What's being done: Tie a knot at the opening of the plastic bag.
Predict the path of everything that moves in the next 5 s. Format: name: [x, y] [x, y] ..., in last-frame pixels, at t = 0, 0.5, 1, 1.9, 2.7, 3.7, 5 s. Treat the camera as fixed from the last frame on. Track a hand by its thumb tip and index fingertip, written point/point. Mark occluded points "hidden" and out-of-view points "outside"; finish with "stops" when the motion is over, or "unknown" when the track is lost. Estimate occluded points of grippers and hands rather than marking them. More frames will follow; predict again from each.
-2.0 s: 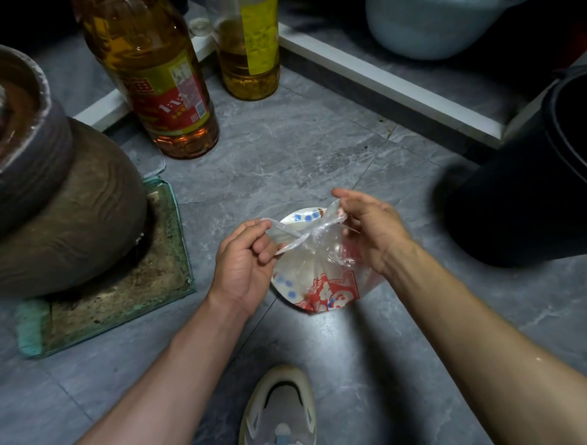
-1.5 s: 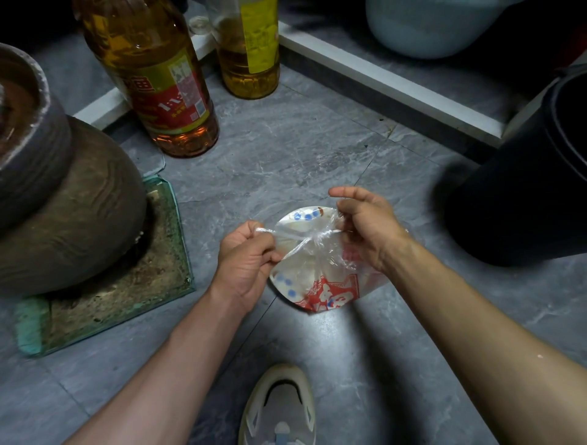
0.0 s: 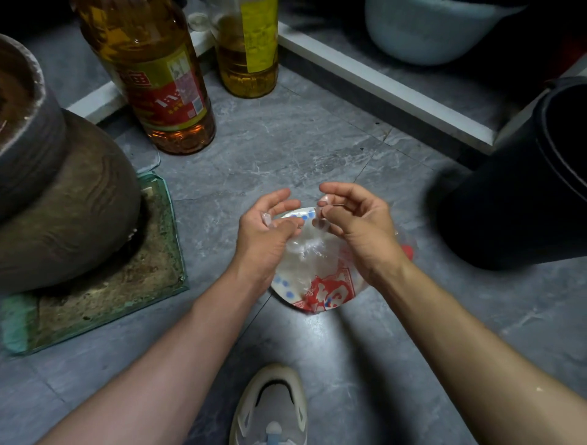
left hand: [299, 222]/[288, 191] [295, 186]/[314, 194] [318, 195]/[330, 210] [319, 232]/[317, 232] [316, 231]/[317, 223] [308, 216]/[311, 221] [302, 227]/[305, 226]
right hand: [321, 214]/[320, 190] [303, 222]/[302, 204] [291, 241]/[291, 226] [306, 218]/[297, 203] [305, 216]/[297, 201] [322, 215]/[322, 222] [300, 238]/[308, 242]

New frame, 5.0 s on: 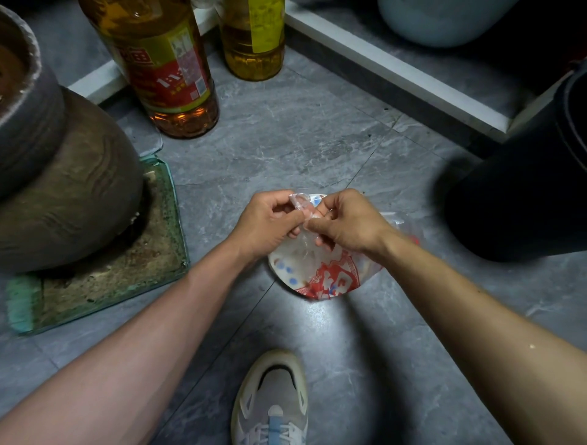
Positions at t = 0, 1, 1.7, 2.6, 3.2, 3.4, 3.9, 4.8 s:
left hand: [307, 213]/[310, 212] [306, 220]/[314, 218] [302, 212]/[305, 218] [301, 216]/[309, 219] [297, 219]/[297, 225] [296, 220]/[296, 224] [286, 209]/[291, 202] [297, 208]/[302, 204]
right hand: [305, 225]/[313, 229] [299, 215]/[320, 220] [303, 221]/[303, 210] [327, 209]/[332, 221] [339, 220]/[346, 230] [345, 217]/[351, 230] [338, 210]/[338, 210] [324, 201]/[318, 200]

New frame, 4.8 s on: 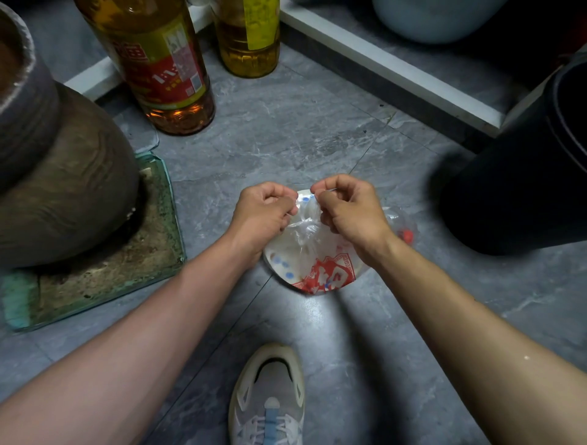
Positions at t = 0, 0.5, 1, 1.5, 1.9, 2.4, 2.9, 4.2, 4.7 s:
clear plastic bag with red print, holding a plate and bottle: [316, 251] [316, 247] [320, 252] [318, 252] [315, 253] [316, 253] [315, 251] [327, 240] [355, 235]
left hand: [292, 201]/[297, 197] [287, 190]/[289, 184] [298, 199]/[304, 174] [309, 198]/[305, 179] [306, 193]/[309, 181] [310, 211]/[317, 193] [317, 192]/[316, 198] [321, 178]/[326, 178] [367, 153]/[371, 158]
right hand: [319, 194]/[313, 193] [323, 191]/[319, 194] [309, 192]/[321, 168] [309, 201]/[317, 176] [310, 200]/[318, 176] [317, 199]/[320, 175] [323, 191]/[318, 181] [333, 176]/[328, 179] [377, 156]/[373, 160]

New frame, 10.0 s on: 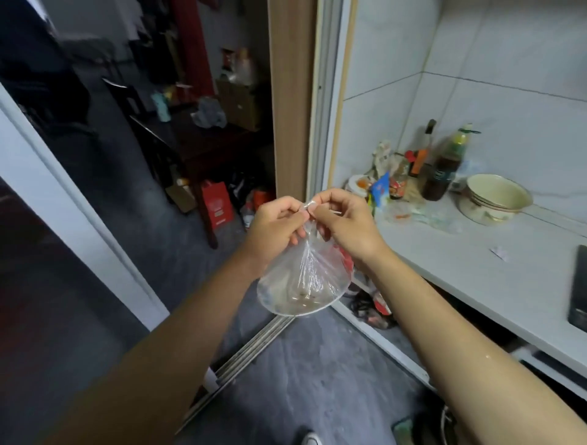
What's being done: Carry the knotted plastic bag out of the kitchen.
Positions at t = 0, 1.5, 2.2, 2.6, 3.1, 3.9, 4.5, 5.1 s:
clear plastic bag with red print, holding a plate and bottle: [305, 274] [244, 204] [255, 249] [257, 265] [259, 275] [262, 282] stops
left hand: [306, 213]/[309, 219] [241, 181]/[243, 184] [250, 231]/[252, 232] [253, 249]/[255, 250] [256, 260]/[257, 261] [259, 269]/[260, 270] [260, 275]/[260, 277] [261, 279]/[262, 276]
right hand: [312, 209]/[309, 210] [245, 178]/[243, 178] [252, 230]/[252, 231] [255, 247]/[255, 249] [258, 259]/[258, 260] [261, 268]/[260, 269] [262, 275]/[263, 275] [262, 275]/[263, 275]

